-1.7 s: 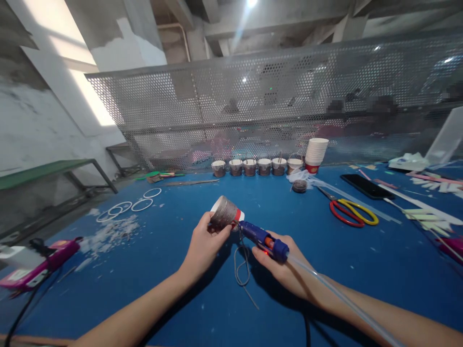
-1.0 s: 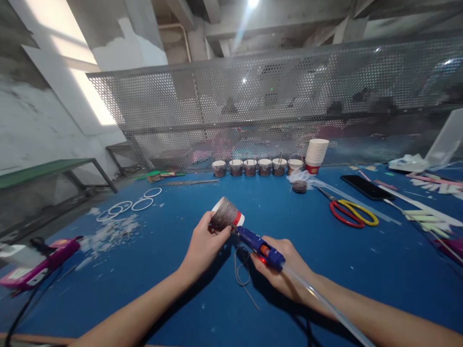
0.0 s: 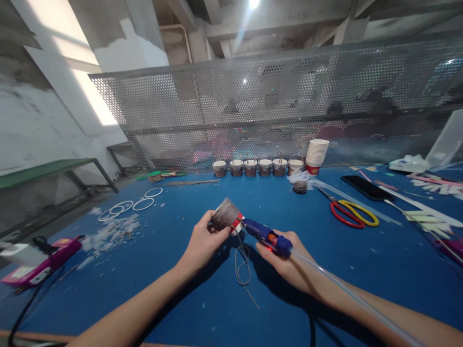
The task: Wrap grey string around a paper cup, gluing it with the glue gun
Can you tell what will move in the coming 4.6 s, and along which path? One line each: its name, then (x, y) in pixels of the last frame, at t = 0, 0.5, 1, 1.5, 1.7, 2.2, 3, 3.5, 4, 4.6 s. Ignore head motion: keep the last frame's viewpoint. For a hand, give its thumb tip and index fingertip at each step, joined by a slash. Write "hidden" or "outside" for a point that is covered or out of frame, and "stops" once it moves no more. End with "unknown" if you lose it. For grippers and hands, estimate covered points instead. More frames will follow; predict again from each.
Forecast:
string-wrapped paper cup: (227, 216) (228, 215) (229, 215) (229, 216) (229, 216) (229, 216) (240, 221) (243, 215) (246, 216) (248, 224)
blue hot glue gun: (269, 238) (272, 237) (270, 239) (273, 233) (275, 232) (279, 225) (279, 217) (272, 216) stops
left hand: (233, 227)/(227, 222) (232, 228)/(225, 223) (231, 229)/(227, 220) (231, 231)/(229, 219) (231, 231)/(230, 218) (229, 229)/(227, 216) (237, 225)/(237, 223) (242, 212)/(239, 216) (246, 214)/(245, 217) (249, 221)/(248, 220)
right hand: (258, 244)/(270, 256) (261, 243)/(276, 255) (260, 245)/(274, 257) (262, 242)/(277, 253) (262, 241)/(278, 254) (264, 232)/(280, 251) (258, 225)/(257, 228) (252, 232)/(257, 223) (261, 224)/(265, 227) (261, 224)/(266, 226)

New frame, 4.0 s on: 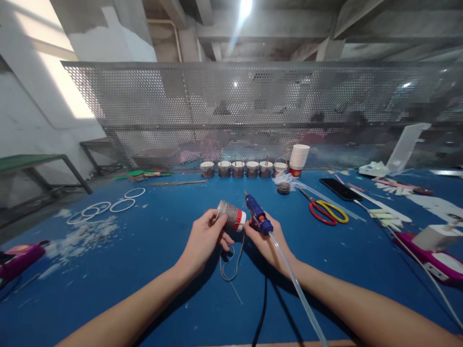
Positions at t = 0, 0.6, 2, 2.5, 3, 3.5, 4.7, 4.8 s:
string-wrapped paper cup: (231, 216) (233, 224) (230, 221) (233, 223) (236, 229) (236, 228) (233, 221) (232, 219)
blue hot glue gun: (258, 215) (259, 215) (262, 212) (260, 215) (262, 213) (262, 214) (263, 213) (267, 211)
grey string: (230, 263) (232, 265) (235, 256) (238, 258) (240, 261) (239, 261) (237, 257) (236, 256)
left hand: (231, 214)/(231, 217) (235, 221)/(233, 220) (234, 226)/(230, 224) (233, 225)/(233, 228) (235, 227)/(235, 232) (234, 227)/(229, 236) (234, 228)/(230, 221) (236, 228)/(229, 221)

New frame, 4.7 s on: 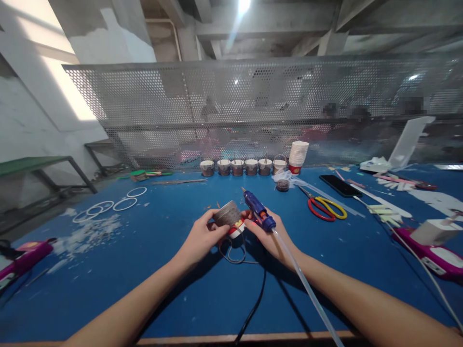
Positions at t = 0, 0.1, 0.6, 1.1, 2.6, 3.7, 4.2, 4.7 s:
string-wrapped paper cup: (230, 218) (229, 216) (217, 206) (218, 207) (218, 209) (218, 208) stops
blue hot glue gun: (260, 210) (263, 208) (252, 226) (250, 230) (253, 226) (252, 228) (258, 217) (258, 212)
left hand: (231, 225)/(228, 218) (233, 225)/(226, 218) (225, 217)/(216, 210) (225, 218)/(217, 212) (223, 219)/(216, 212) (222, 220)/(214, 215) (219, 221)/(213, 214) (226, 220)/(219, 215)
right hand: (246, 219)/(246, 216) (248, 216)/(249, 215) (241, 232)/(253, 244) (240, 235)/(253, 246) (243, 231)/(257, 243) (241, 234)/(254, 246) (244, 223)/(258, 239) (241, 225)/(248, 225)

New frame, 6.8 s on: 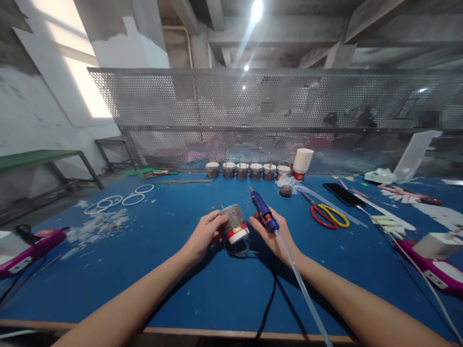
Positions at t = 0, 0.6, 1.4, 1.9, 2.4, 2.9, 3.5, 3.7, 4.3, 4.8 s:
string-wrapped paper cup: (234, 224) (237, 216) (223, 208) stops
blue hot glue gun: (264, 211) (260, 214) (268, 210) (260, 217) (253, 228) (252, 231) (253, 229) (256, 228) (257, 227) (261, 222)
grey string: (237, 250) (237, 245) (234, 240) stops
left hand: (229, 216)/(225, 223) (232, 225)/(235, 213) (225, 217)/(221, 206) (223, 217)/(218, 208) (227, 218)/(221, 213) (224, 219)/(220, 213) stops
right hand: (250, 218)/(255, 222) (248, 223)/(251, 221) (255, 210)/(256, 220) (250, 223)/(252, 230) (246, 232)/(250, 241) (244, 234)/(253, 246) (247, 231)/(256, 243) (248, 230)/(258, 243) (248, 231)/(260, 243) (251, 227)/(265, 243)

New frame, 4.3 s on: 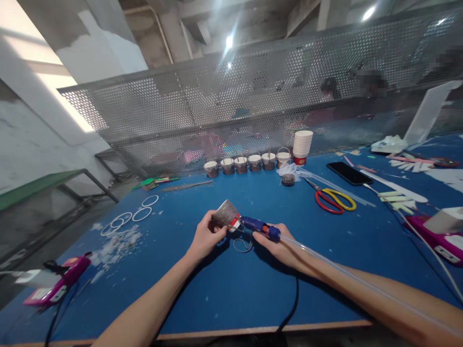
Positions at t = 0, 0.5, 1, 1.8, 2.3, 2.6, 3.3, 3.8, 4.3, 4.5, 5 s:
string-wrapped paper cup: (227, 216) (227, 215) (228, 216) (228, 215) (233, 221) (235, 222) (236, 224) (237, 225) (236, 224) stops
blue hot glue gun: (262, 228) (265, 223) (265, 222) (258, 217) (259, 212) (260, 211) (261, 212) (263, 213) (264, 215) (266, 213) (258, 217)
left hand: (229, 226)/(224, 219) (228, 226)/(222, 218) (228, 227)/(222, 219) (232, 227)/(228, 226) (237, 232)/(231, 228) (237, 233)/(232, 227) (237, 235)/(233, 228) (232, 230)/(229, 231) (233, 231)/(232, 231) (235, 231)/(234, 221) (241, 236)/(235, 225)
right hand: (254, 233)/(266, 243) (256, 230)/(271, 243) (256, 226)/(268, 240) (244, 232)/(249, 229) (247, 223)/(250, 222) (248, 223)/(251, 222) (250, 223)/(252, 221) (249, 223)/(251, 223) (246, 225)/(250, 227) (248, 224)/(252, 226) (246, 232)/(251, 229)

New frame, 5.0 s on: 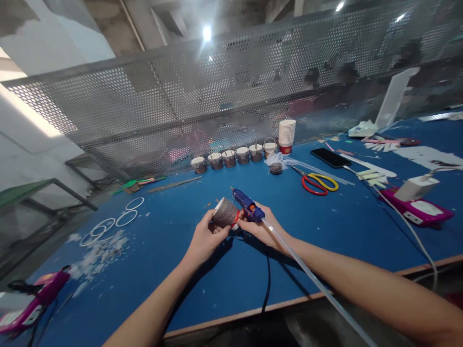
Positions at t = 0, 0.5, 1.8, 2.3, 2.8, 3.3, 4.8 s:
string-wrapped paper cup: (226, 213) (228, 218) (211, 207) stops
blue hot glue gun: (248, 206) (249, 208) (249, 219) (247, 225) (247, 224) (245, 229) (250, 216)
left hand: (233, 227)/(227, 217) (234, 227)/(228, 220) (218, 216)/(208, 218) (219, 216)/(210, 218) stops
right hand: (238, 221)/(242, 219) (240, 218)/(244, 219) (240, 227)/(250, 237) (239, 231)/(249, 240) (239, 233)/(249, 241) (238, 234)/(249, 242) (242, 224)/(257, 233)

